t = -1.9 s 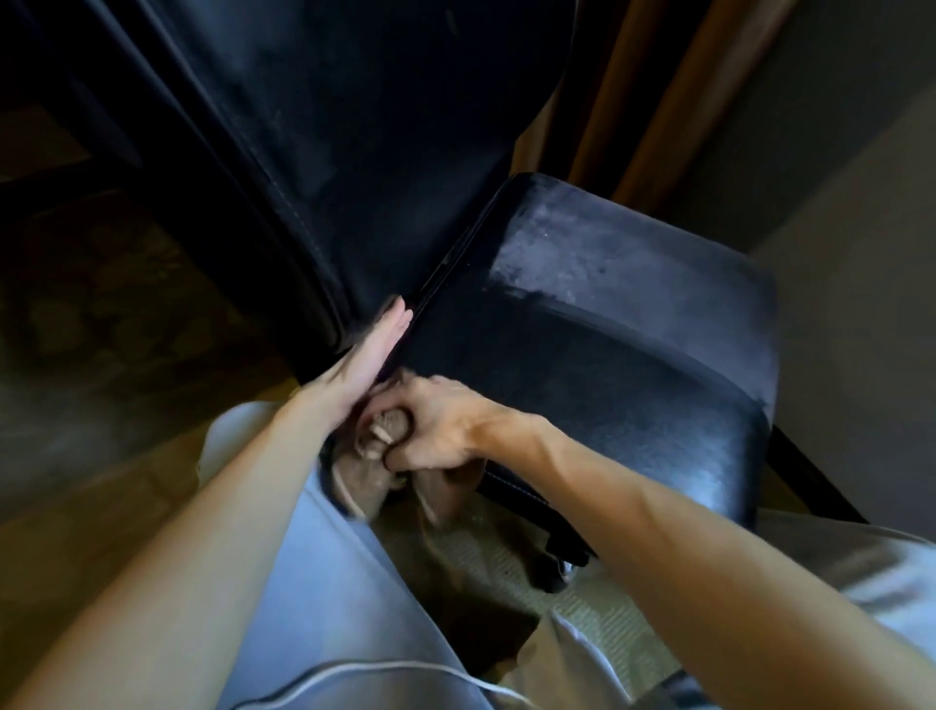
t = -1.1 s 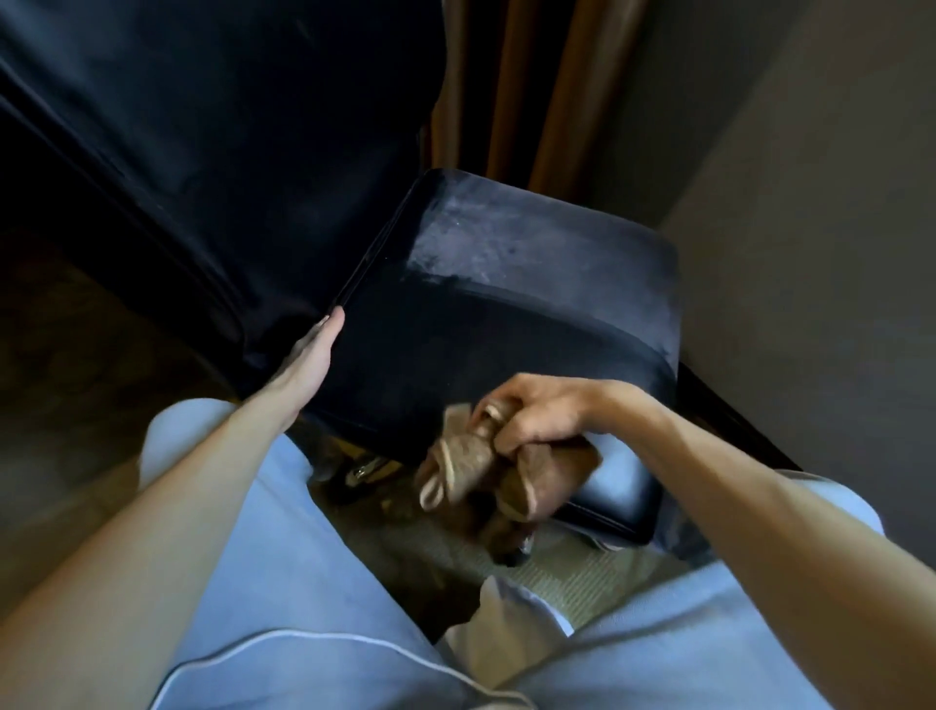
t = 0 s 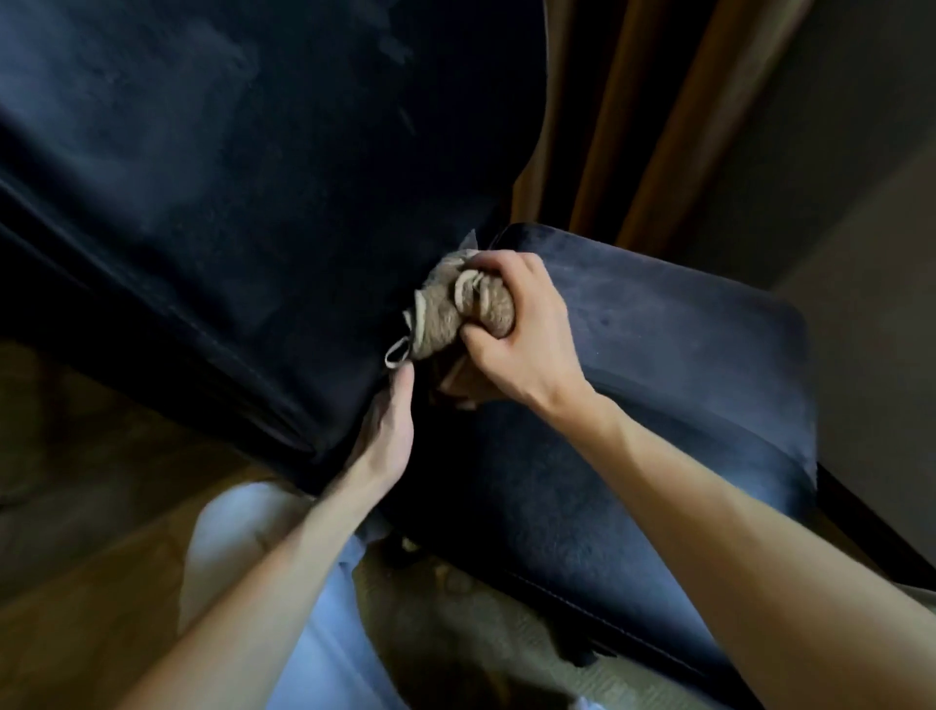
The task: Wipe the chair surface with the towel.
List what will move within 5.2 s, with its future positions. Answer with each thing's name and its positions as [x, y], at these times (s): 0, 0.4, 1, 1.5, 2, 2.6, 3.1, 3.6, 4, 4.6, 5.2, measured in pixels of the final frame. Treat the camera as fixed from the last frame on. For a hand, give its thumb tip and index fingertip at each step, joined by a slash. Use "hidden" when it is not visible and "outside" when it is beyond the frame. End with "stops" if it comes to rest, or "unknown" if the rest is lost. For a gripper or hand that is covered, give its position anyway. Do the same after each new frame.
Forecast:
brown towel: [456, 310] [450, 387] [641, 438] [806, 567] [801, 523] [589, 411] [426, 502] [477, 453] [497, 354] [687, 396] [820, 523]
left hand: [410, 358]/[409, 346] [417, 370]/[415, 350] [404, 349]/[416, 353] [477, 386]/[432, 364] [509, 406]/[476, 370] [430, 375]/[445, 370] [386, 359]/[415, 344] [401, 366]/[426, 352] [461, 339]/[474, 345] [467, 309]/[474, 311] [493, 320]/[486, 336]
right hand: [472, 331]/[472, 271] [437, 404]/[439, 330] [655, 434]/[661, 396] [817, 541]/[826, 514] [826, 499]/[852, 474] [592, 408]/[591, 340] [423, 504]/[393, 473] [463, 433]/[454, 383] [477, 381]/[496, 306] [695, 416]/[714, 378] [818, 496]/[815, 510]

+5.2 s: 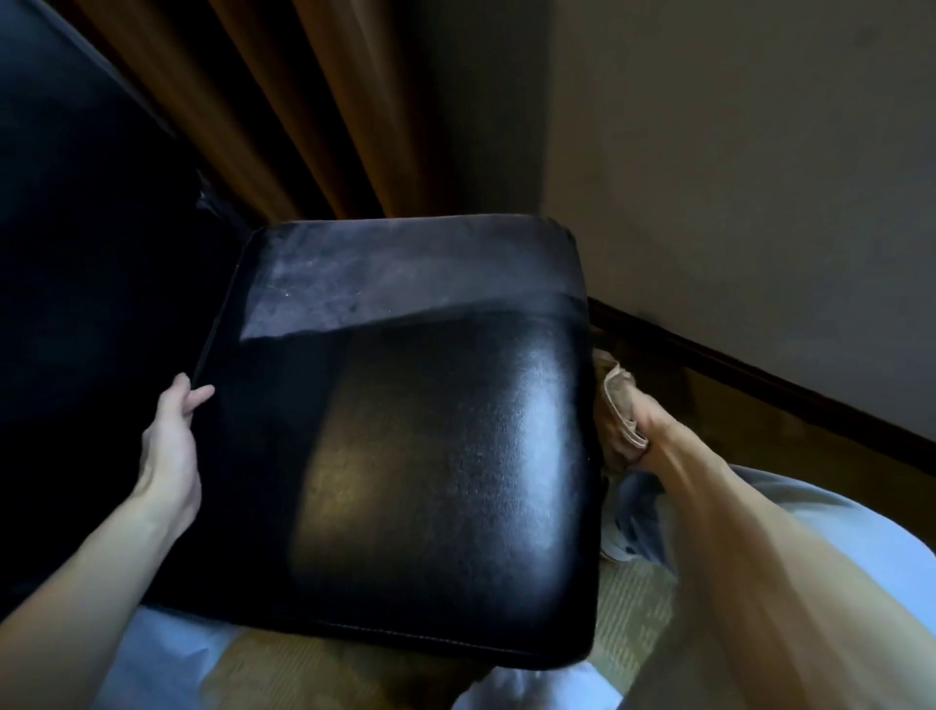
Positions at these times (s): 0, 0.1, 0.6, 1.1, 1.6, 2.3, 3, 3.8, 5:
brown towel: [617, 410] [621, 409] [538, 371] [222, 367] [363, 325] [544, 337] [547, 324] [245, 310] [487, 331]
left hand: [183, 373]/[224, 380] [194, 378]/[224, 382] [224, 380]/[221, 377] [136, 371]/[163, 361] [175, 367]/[197, 375] [385, 329]/[375, 320] [279, 334]/[269, 338] [215, 337]/[209, 330] [300, 351]/[255, 345]
right hand: [611, 384]/[607, 400] [610, 386]/[604, 400] [517, 355]/[551, 347] [205, 375]/[186, 318] [374, 348]/[378, 306] [547, 357]/[560, 315] [545, 315]/[567, 271] [222, 324]/[232, 266] [485, 326]/[491, 291]

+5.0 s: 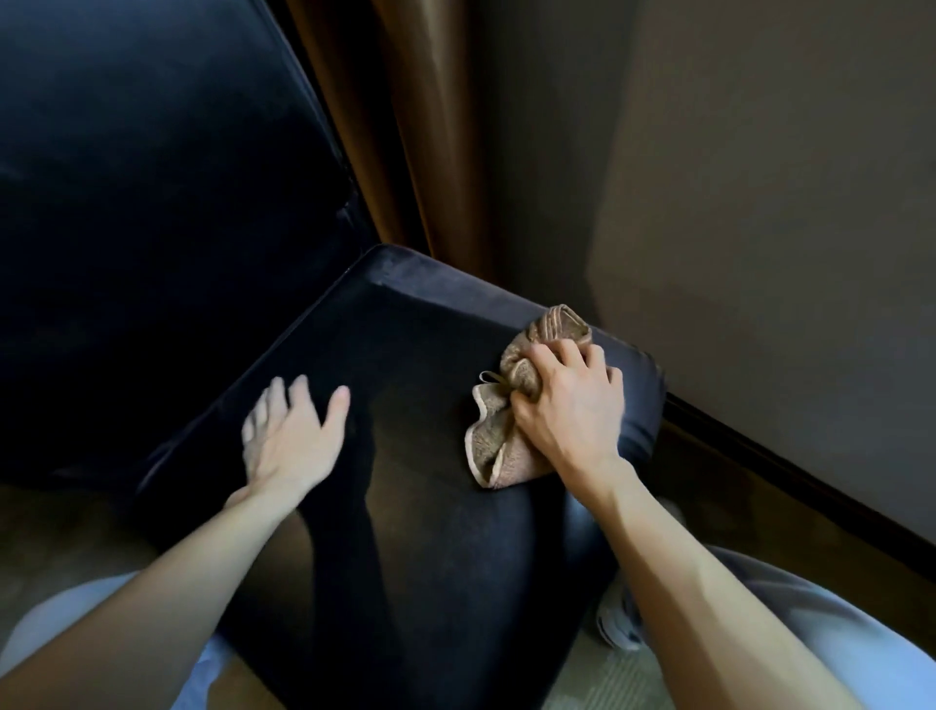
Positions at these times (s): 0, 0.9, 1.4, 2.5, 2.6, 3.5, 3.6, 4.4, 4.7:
brown towel: [521, 395] [625, 587] [536, 553] [454, 666] [491, 705] outside outside [302, 688] [436, 694]
black leather swivel chair: [395, 454] [380, 462] [388, 478] [387, 459] [382, 460] [372, 492] [367, 494] [403, 452] [406, 449]
left hand: [337, 389]/[295, 375] [496, 466]/[463, 418] [421, 462]/[396, 430] [248, 566]/[153, 522] [241, 559]/[147, 510] [340, 651]/[336, 557] [311, 625]/[319, 551] [163, 608]/[162, 601] [142, 582]/[152, 583]
right hand: [520, 391]/[530, 357] [603, 623]/[638, 566] [510, 562]/[509, 499] outside/[405, 651] outside outside outside outside outside

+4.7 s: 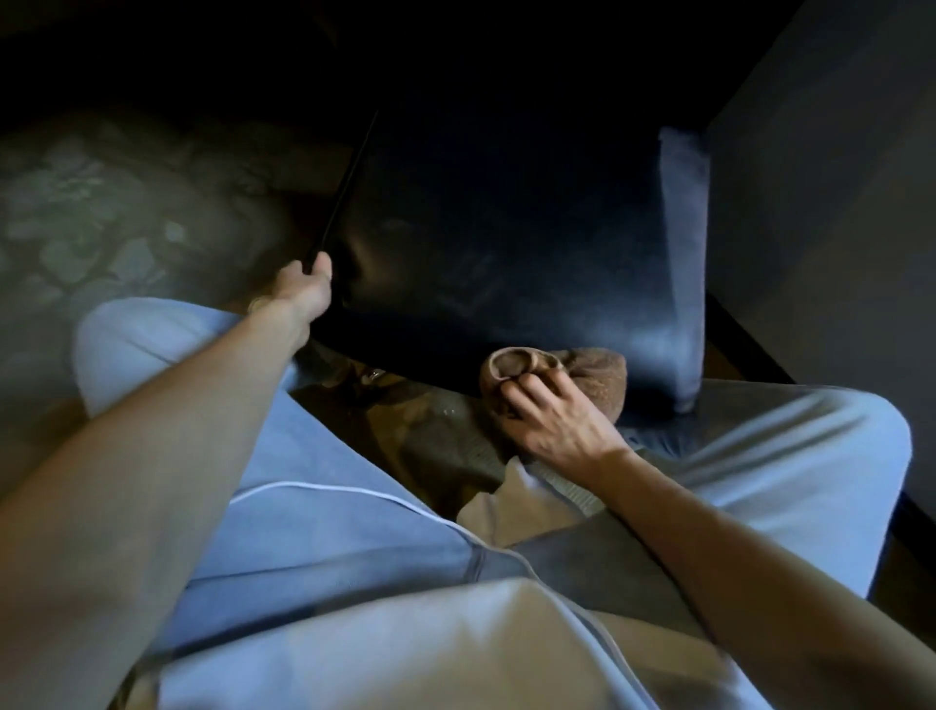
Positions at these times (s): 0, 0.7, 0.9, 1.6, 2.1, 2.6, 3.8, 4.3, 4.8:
brown towel: [553, 381] [570, 405] [580, 414] [541, 379] [701, 187] [649, 227] [648, 256] [585, 273] [437, 335]
black leather swivel chair: [519, 234] [513, 241] [502, 245] [517, 237] [537, 219] [512, 221] [510, 213] [511, 214] [519, 211]
left hand: [317, 250]/[299, 269] [389, 288]/[387, 328] [364, 264]/[354, 307] [506, 274]/[495, 244] [487, 257]/[474, 228] [391, 258]/[339, 244] [385, 248]/[328, 250] [394, 245]/[343, 276] [407, 247]/[363, 292]
right hand: [528, 427]/[507, 410] [532, 445]/[532, 437] [537, 448]/[539, 451] [552, 399]/[535, 340] [709, 190]/[729, 128] [652, 219]/[676, 171] [641, 245]/[648, 173] [568, 295]/[594, 248] [449, 375]/[444, 303]

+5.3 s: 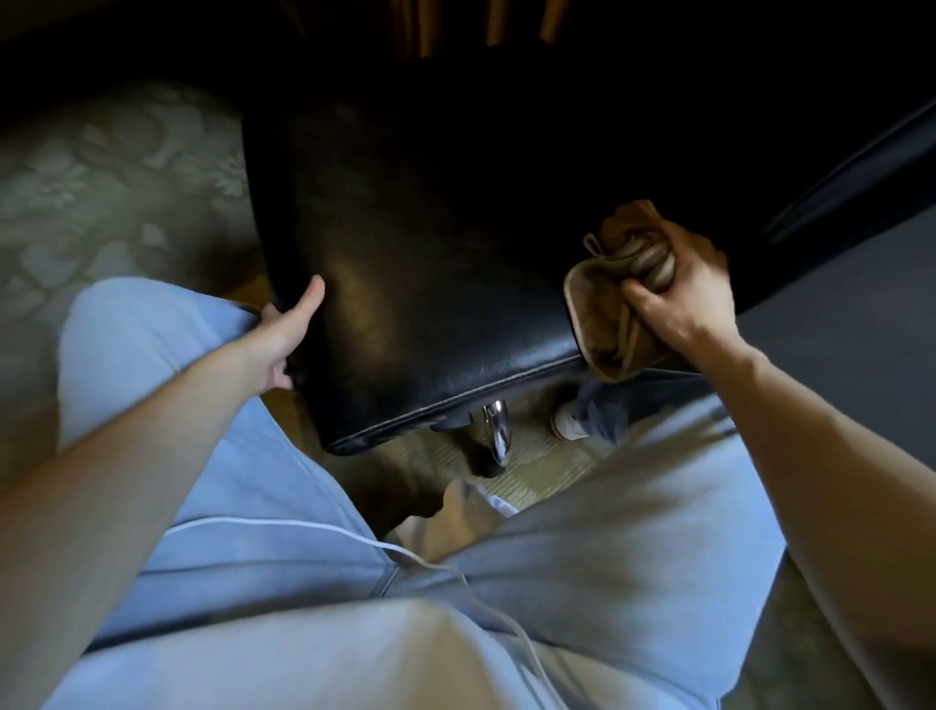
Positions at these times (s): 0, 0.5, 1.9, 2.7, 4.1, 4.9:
brown towel: [622, 293] [419, 337] [339, 421] [489, 410] [460, 376] [665, 366]
black leather swivel chair: [461, 234] [452, 224] [450, 226] [467, 230] [468, 235] [494, 243]
left hand: [323, 275]/[291, 303] [319, 272]/[298, 303] [289, 292]/[282, 304] [319, 297]/[282, 270] [408, 373]/[415, 304] [434, 388]/[413, 305]
right hand: [625, 281]/[655, 220] [413, 392]/[427, 331] [303, 463]/[303, 452] [512, 437]/[487, 424] [475, 410]/[454, 361] [659, 375]/[718, 329]

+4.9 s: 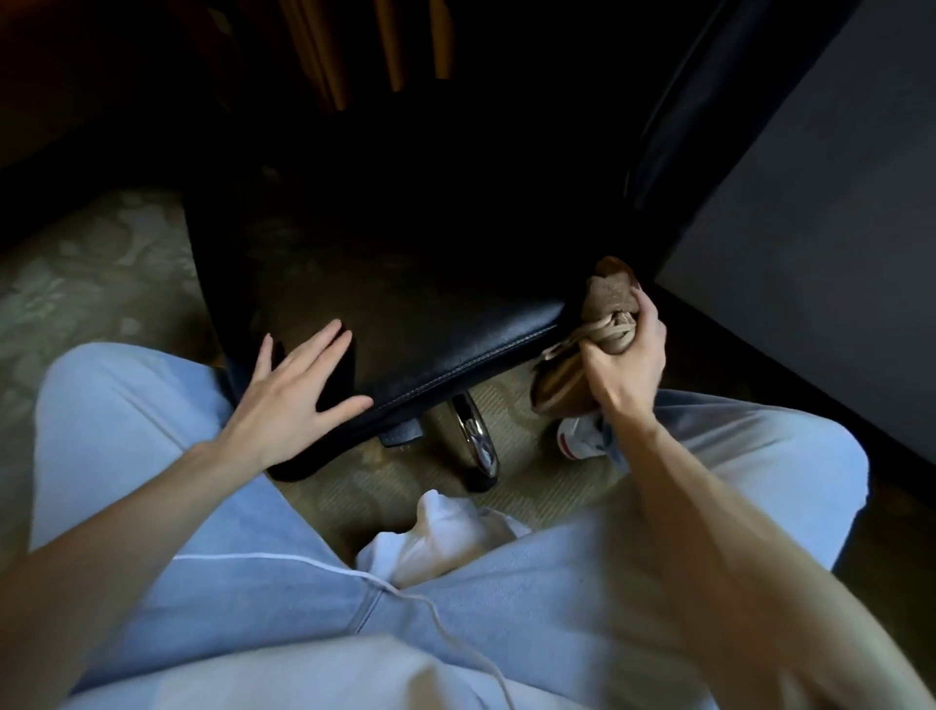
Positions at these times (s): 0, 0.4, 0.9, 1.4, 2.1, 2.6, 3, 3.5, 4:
brown towel: [592, 337] [514, 389] [557, 356] [465, 437] [522, 468] [551, 425] [507, 420] [433, 479] [525, 425]
black leather swivel chair: [402, 256] [393, 265] [388, 270] [376, 291] [380, 293] [394, 267] [399, 276] [397, 272] [393, 268]
left hand: [371, 399]/[343, 329] [368, 389]/[286, 313] [300, 358]/[243, 363] [355, 392]/[284, 402] [313, 363]/[326, 402] [436, 401]/[443, 437] [252, 339]/[246, 343] [292, 356]/[312, 383] [316, 345]/[323, 370]
right hand: [587, 346]/[631, 292] [504, 370]/[541, 351] [563, 338]/[569, 323] [468, 419]/[455, 412] [521, 445]/[511, 455] [570, 415]/[557, 404] [509, 393]/[496, 393] [440, 444]/[425, 452] [525, 396]/[545, 381]

